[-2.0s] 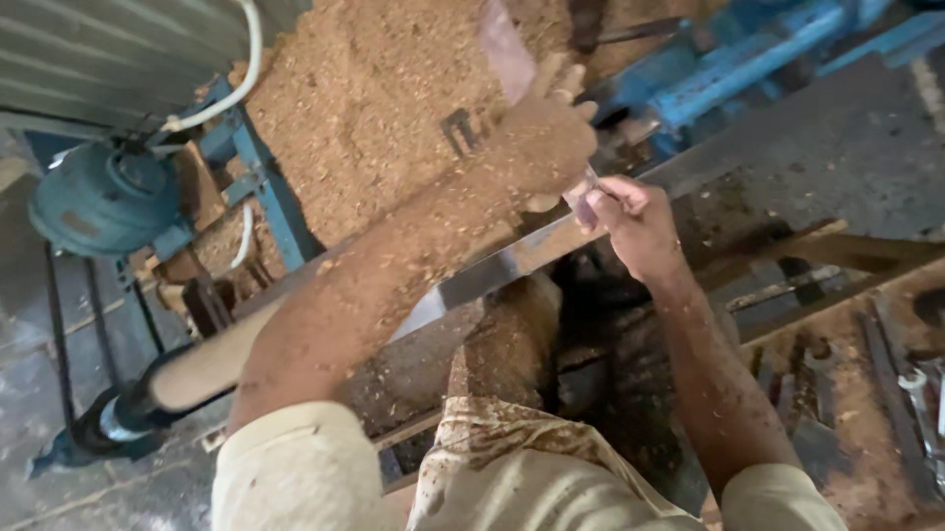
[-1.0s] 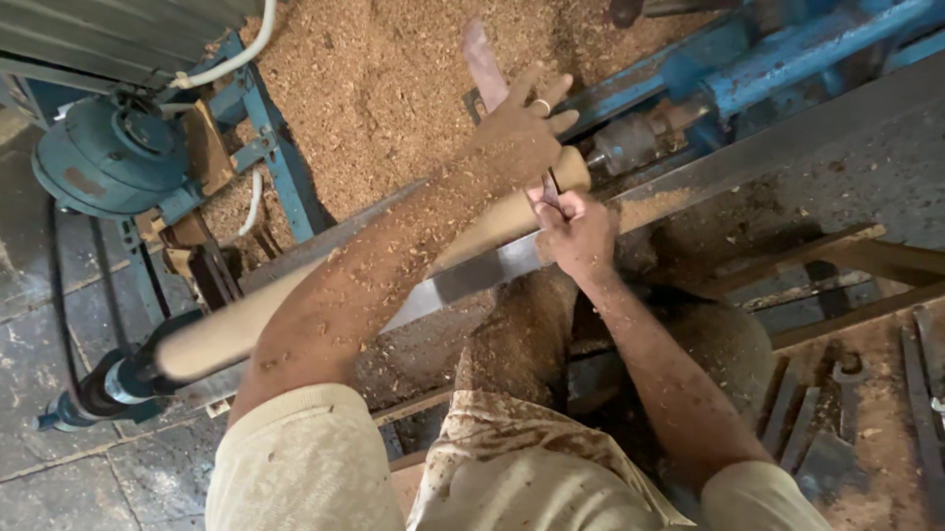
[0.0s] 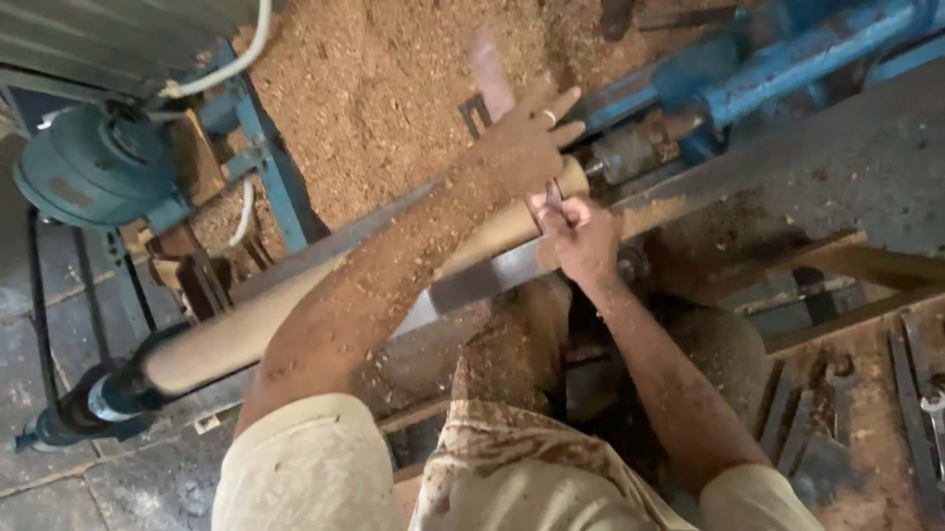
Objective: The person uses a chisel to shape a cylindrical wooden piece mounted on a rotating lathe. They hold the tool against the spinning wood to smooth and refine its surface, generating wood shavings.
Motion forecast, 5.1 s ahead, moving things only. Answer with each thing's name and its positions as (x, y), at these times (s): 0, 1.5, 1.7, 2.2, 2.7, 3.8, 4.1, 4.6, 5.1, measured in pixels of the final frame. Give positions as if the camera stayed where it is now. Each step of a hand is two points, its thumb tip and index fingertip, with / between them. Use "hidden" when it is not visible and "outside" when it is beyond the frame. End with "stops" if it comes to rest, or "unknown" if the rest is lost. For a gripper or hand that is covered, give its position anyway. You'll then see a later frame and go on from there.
red sandpaper strip: (521, 130) (526, 145) (524, 145) (518, 131) (547, 130) (503, 147) (504, 148) (514, 149) (544, 142)
left hand: (548, 169)/(541, 166) (537, 181)/(546, 181) (536, 183)/(546, 186) (543, 157)/(539, 152) (565, 151)/(564, 146) (538, 227)/(542, 195) (537, 226)/(540, 195) (554, 196)/(563, 175) (550, 135)/(582, 115)
right hand: (542, 206)/(555, 213) (550, 225)/(550, 213) (550, 221)/(551, 212) (544, 206)/(544, 201) (558, 198)/(561, 191) (544, 235)/(543, 204) (547, 232)/(541, 204) (559, 215)/(553, 205) (550, 205)/(554, 207)

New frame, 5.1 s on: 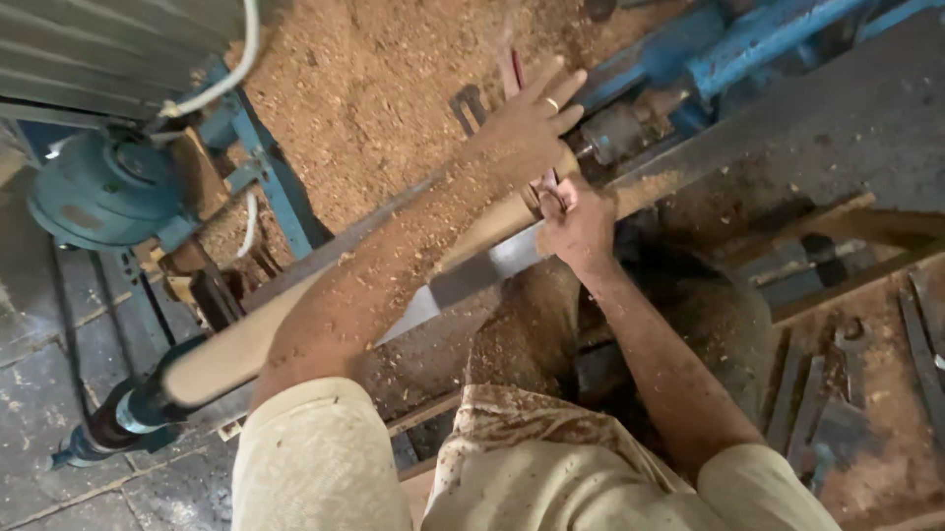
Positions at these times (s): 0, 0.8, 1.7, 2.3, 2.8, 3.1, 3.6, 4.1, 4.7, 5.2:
red sandpaper strip: (532, 130) (530, 109) (495, 132) (502, 134) (524, 120) (539, 118) (552, 129) (552, 125) (576, 105) (547, 152)
left hand: (537, 123)/(567, 100) (578, 167)/(562, 127) (530, 117)/(529, 105) (530, 168)/(530, 112) (547, 147)/(551, 137) (542, 151)/(557, 138) (548, 141)/(555, 136) (554, 140)/(558, 137) (584, 106)/(582, 100) (572, 149)/(554, 133)
right hand: (542, 192)/(547, 193) (578, 178)/(584, 173) (546, 219)/(549, 182) (544, 220)/(544, 186) (552, 187)/(563, 187) (554, 181)/(573, 197) (562, 183)/(584, 191) (565, 179)/(583, 185) (592, 168)/(605, 165) (566, 198)/(573, 159)

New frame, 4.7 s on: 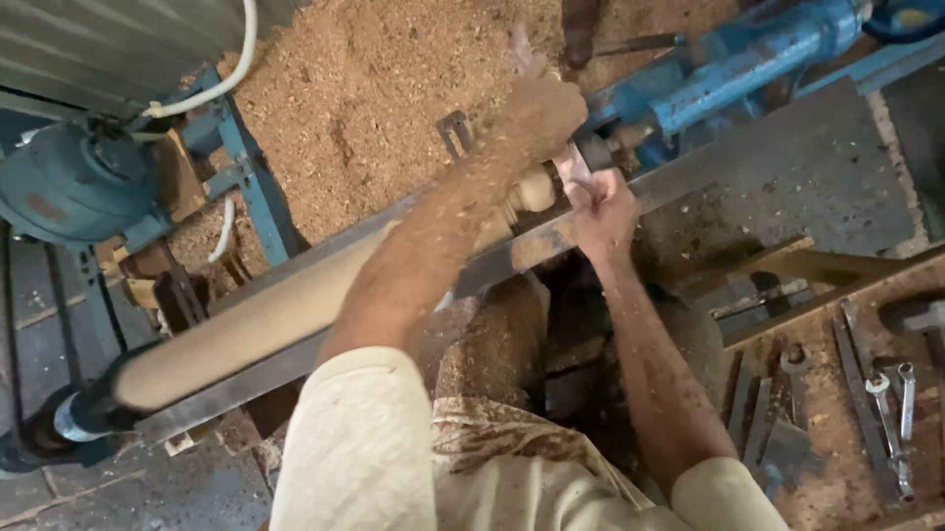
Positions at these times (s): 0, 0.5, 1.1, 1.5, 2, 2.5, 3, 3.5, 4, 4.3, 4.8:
red sandpaper strip: (558, 133) (530, 173) stops
left hand: (565, 134)/(564, 129) (553, 172)/(537, 158) (539, 176)/(529, 148) (538, 185)/(531, 151) (543, 165)/(515, 155) (545, 174)/(529, 154) (542, 180)/(532, 150) (540, 165)/(524, 164) (545, 187)/(541, 148) stops
right hand: (571, 191)/(583, 188) (546, 217)/(554, 181) (537, 228)/(548, 186) (548, 221)/(552, 186) (548, 208)/(553, 181) (539, 222)/(554, 182) (531, 230)/(547, 193) (548, 205)/(552, 183) (537, 228)/(549, 189) stops

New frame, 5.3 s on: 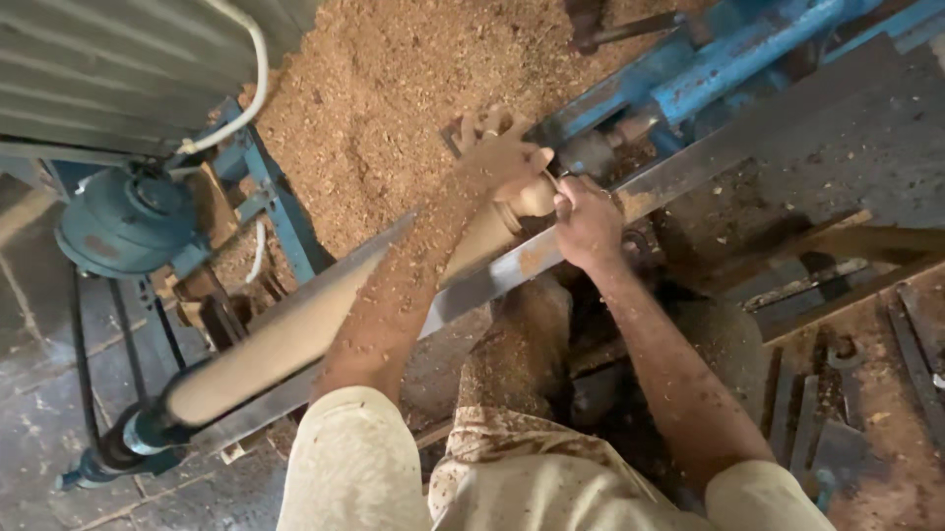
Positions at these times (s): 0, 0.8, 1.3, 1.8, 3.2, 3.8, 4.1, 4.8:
red sandpaper strip: (537, 165) (527, 162) (539, 160) (539, 162) (504, 169) (504, 180) (523, 177) (539, 170)
left hand: (552, 156)/(542, 154) (525, 182)/(537, 164) (544, 155)/(550, 150) (564, 155)/(559, 135) (514, 184)/(524, 163) (523, 195)/(521, 187) (532, 172)/(536, 161) (541, 189)/(545, 151)
right hand: (559, 195)/(559, 186) (539, 211)/(554, 216) (546, 210)/(561, 216) (549, 210)/(565, 219) (533, 212)/(541, 209) (538, 230)/(535, 215) (541, 214)/(553, 213) (552, 207)/(561, 215)

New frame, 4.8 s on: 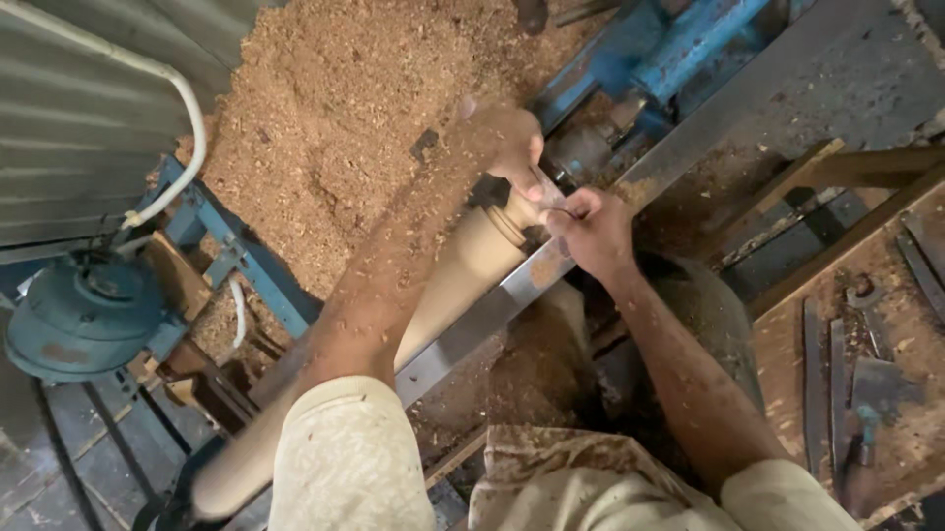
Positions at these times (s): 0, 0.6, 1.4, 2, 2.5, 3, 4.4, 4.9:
red sandpaper strip: (529, 171) (525, 177) (498, 207) (693, 347) (699, 381) (675, 399) (704, 465) (704, 465)
pointed flat steel chisel: (812, 381) (812, 381) (812, 381) (812, 381) (727, 481) (693, 467) outside outside
flat steel chisel: (837, 401) (837, 401) (837, 401) (837, 401) (743, 478) (724, 494) outside outside
wide blade scraper with wooden handle: (868, 413) (868, 413) (868, 413) (868, 413) (868, 413) (868, 413) (882, 444) (710, 516)
left hand: (536, 191)/(530, 149) (536, 175)/(518, 165) (501, 219)/(504, 187) outside (351, 520)/(332, 504) (308, 434)/(292, 419) outside outside
right hand: (551, 208)/(561, 214) (560, 215)/(557, 186) (535, 260)/(537, 212) (742, 389)/(782, 374) (727, 447)/(748, 432) (690, 459)/(726, 450) (808, 469)/(830, 468) outside

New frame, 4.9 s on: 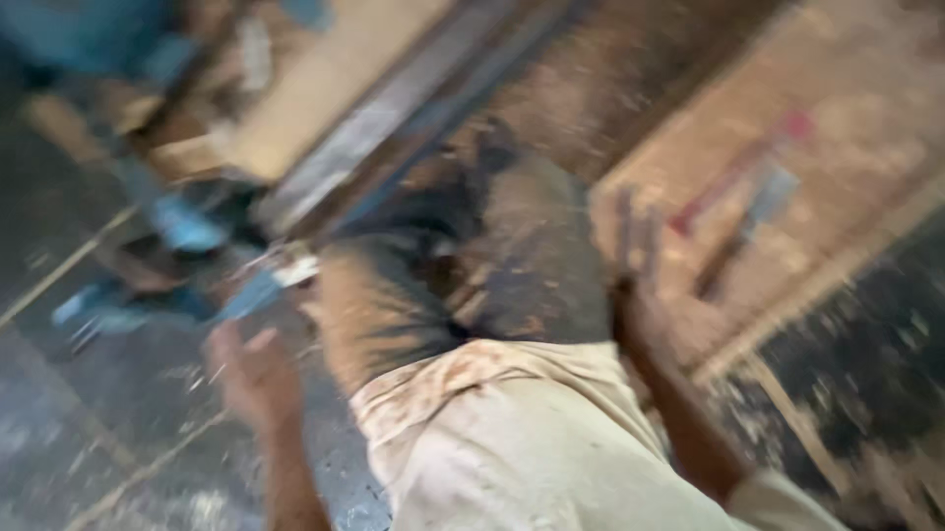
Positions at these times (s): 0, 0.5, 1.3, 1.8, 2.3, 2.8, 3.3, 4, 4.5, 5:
pointed flat steel chisel: (623, 251) (665, 219) (422, 194) (415, 191) (417, 193) (412, 187) (405, 184) (393, 201) (384, 208) (373, 219)
left hand: (254, 340)/(239, 326) (571, 255)/(554, 197) (370, 194)/(374, 153) (360, 169)/(368, 139) (357, 167)/(367, 132) (357, 166)/(365, 126) (352, 161)/(359, 122) (345, 172)/(363, 136) (334, 181)/(348, 143) (318, 192)/(328, 153)
right hand: (620, 285)/(633, 278) (629, 242)/(618, 220) (455, 247)/(449, 244) (438, 239)/(433, 205) (434, 234)/(429, 200) (430, 225)/(424, 190) (428, 231)/(420, 195) (417, 242)/(408, 207) (407, 250)/(398, 214) (398, 257)/(391, 221)

